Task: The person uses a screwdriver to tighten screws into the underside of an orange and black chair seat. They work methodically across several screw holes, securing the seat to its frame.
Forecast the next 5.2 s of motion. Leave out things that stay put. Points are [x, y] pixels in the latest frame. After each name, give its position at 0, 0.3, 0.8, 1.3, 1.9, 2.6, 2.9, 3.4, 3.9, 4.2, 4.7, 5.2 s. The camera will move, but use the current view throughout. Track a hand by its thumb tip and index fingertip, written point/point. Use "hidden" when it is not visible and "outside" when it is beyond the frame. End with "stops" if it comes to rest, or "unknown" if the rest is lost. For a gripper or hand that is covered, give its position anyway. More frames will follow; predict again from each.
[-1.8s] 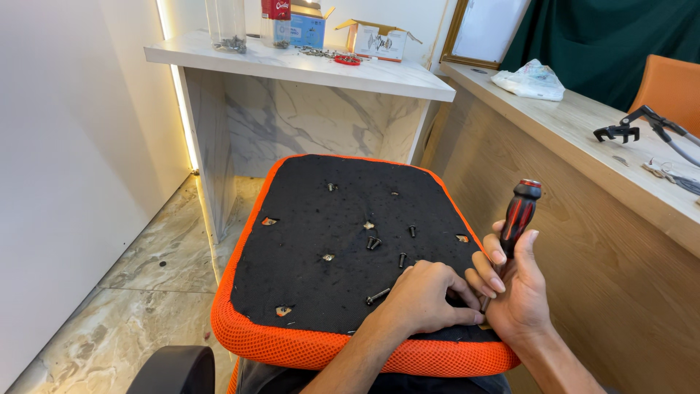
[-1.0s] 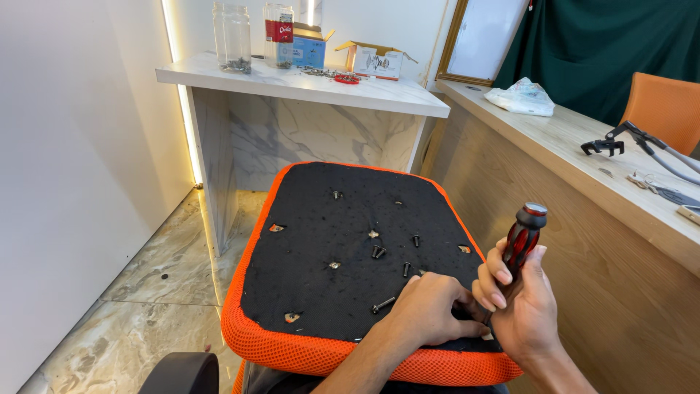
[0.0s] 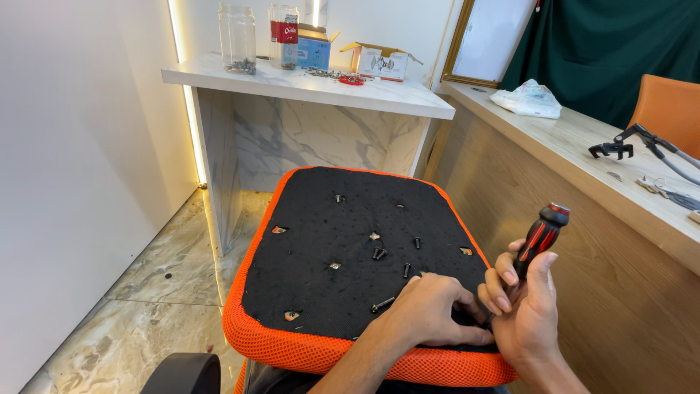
red and black screwdriver: [529, 255] [534, 258] [524, 258] [510, 242] [517, 240] [514, 245] [522, 246] [527, 247] [519, 246] [513, 248] [520, 248] [525, 251]
left hand: [486, 344]/[477, 323] outside/[480, 322] [478, 367]/[475, 309] [483, 326]/[471, 312] [483, 327]/[475, 317] [485, 332]/[476, 320] [479, 330]/[474, 317] [476, 327]/[468, 318] [478, 327]/[470, 319] [484, 332]/[468, 321] [471, 326]/[474, 321] [468, 323]/[475, 318]
right hand: [558, 253]/[515, 248] [562, 260]/[521, 251] [550, 262]/[510, 250] [542, 230]/[496, 234] [546, 238]/[505, 236] [543, 241]/[498, 241] [550, 244]/[509, 240] [554, 244]/[514, 237] [549, 244]/[510, 240] [542, 238]/[497, 244] [550, 244]/[509, 244] [560, 244]/[513, 247]

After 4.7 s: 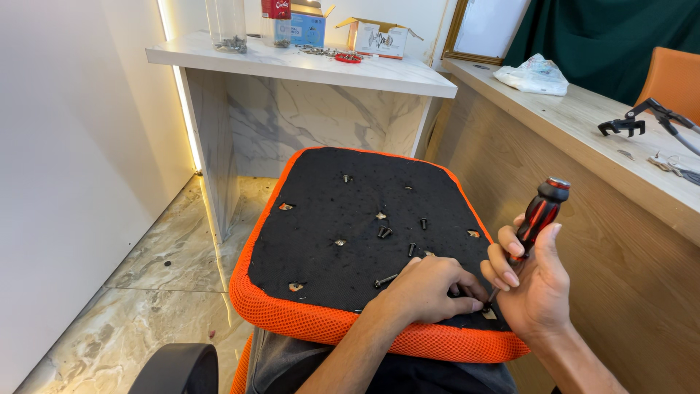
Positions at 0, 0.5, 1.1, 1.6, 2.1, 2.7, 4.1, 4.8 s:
left hand: [479, 309]/[482, 304] [476, 306]/[482, 301] [479, 304]/[471, 280] [470, 299]/[475, 282] [467, 298]/[475, 284] [467, 298]/[473, 286] stops

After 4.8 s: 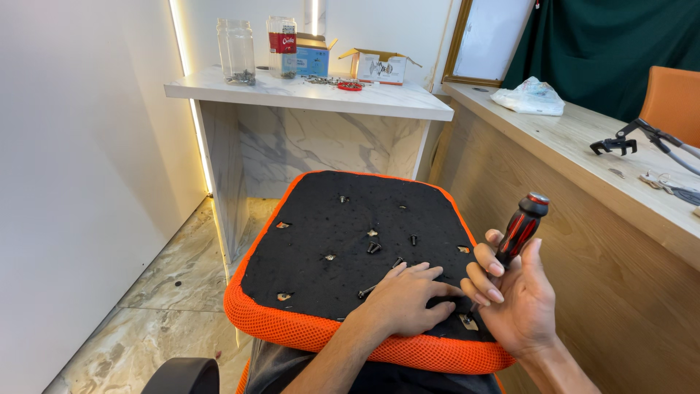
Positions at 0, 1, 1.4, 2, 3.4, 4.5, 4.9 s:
red and black screwdriver: [509, 246] [509, 245] [510, 242] [510, 244] [515, 245] stops
left hand: [452, 310]/[458, 297] [449, 314]/[463, 316] [449, 313]/[463, 314] [447, 312]/[462, 317] [445, 306]/[456, 294] stops
right hand: [541, 241]/[494, 246] [536, 237]/[496, 236] [535, 237]/[495, 240] [536, 240]/[497, 244] [541, 237]/[505, 240] [548, 234]/[514, 243] [542, 232]/[508, 240]

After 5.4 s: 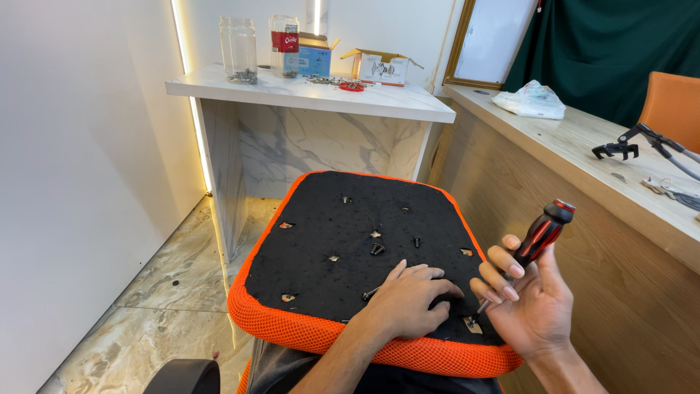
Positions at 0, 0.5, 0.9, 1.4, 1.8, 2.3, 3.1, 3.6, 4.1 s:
left hand: [446, 310]/[458, 298] [445, 308]/[457, 297] [448, 306]/[458, 292] [456, 304]/[449, 274] [457, 304]/[449, 273] [458, 306]/[449, 286] stops
right hand: [553, 237]/[518, 249] [555, 244]/[514, 244] [553, 241]/[511, 242] [544, 240]/[512, 235] [550, 242]/[513, 238] [551, 242]/[513, 242] [531, 260]/[511, 237] [540, 239]/[507, 244] [551, 244]/[513, 246]

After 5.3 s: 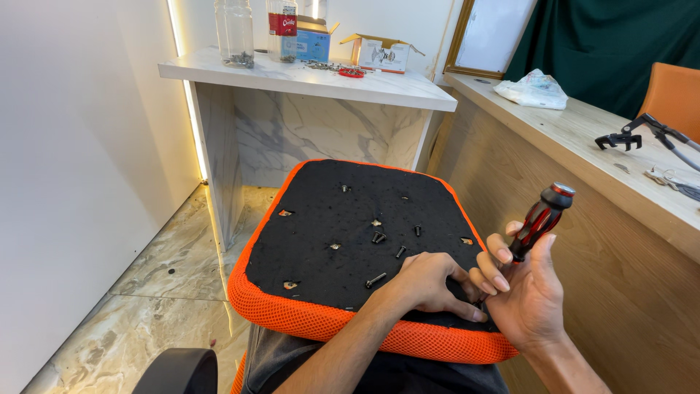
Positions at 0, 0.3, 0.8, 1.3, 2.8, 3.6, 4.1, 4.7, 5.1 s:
right hand: [555, 236]/[513, 236] [558, 233]/[511, 235] [561, 234]/[519, 231] [557, 229]/[515, 232] [563, 222]/[529, 234] [566, 221]/[529, 245] [568, 234]/[526, 237] [564, 222]/[530, 234] [563, 221]/[529, 238]

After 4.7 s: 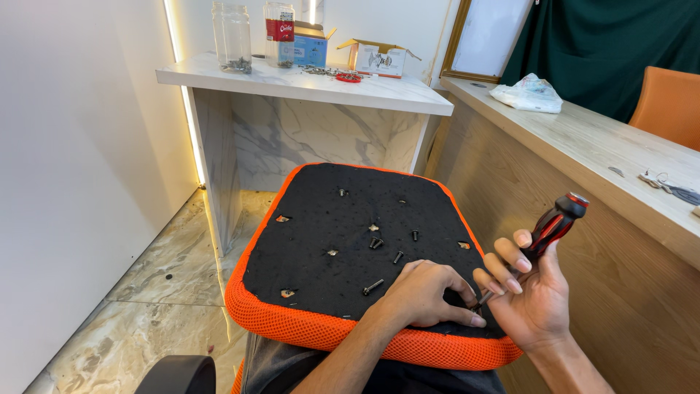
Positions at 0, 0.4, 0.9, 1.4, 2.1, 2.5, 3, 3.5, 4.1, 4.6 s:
red and black screwdriver: [536, 245] [532, 244] [531, 242] [531, 241] [505, 234] [500, 238] [509, 236] [496, 236] [513, 238] [526, 241]
right hand: [560, 227]/[526, 239] [558, 226]/[525, 243] [566, 238]/[519, 243] [559, 237]/[522, 239] [536, 213]/[498, 210] [530, 232]/[493, 234] [543, 232]/[495, 229] [535, 206]/[482, 223] [541, 230]/[501, 231] [554, 218]/[514, 240]

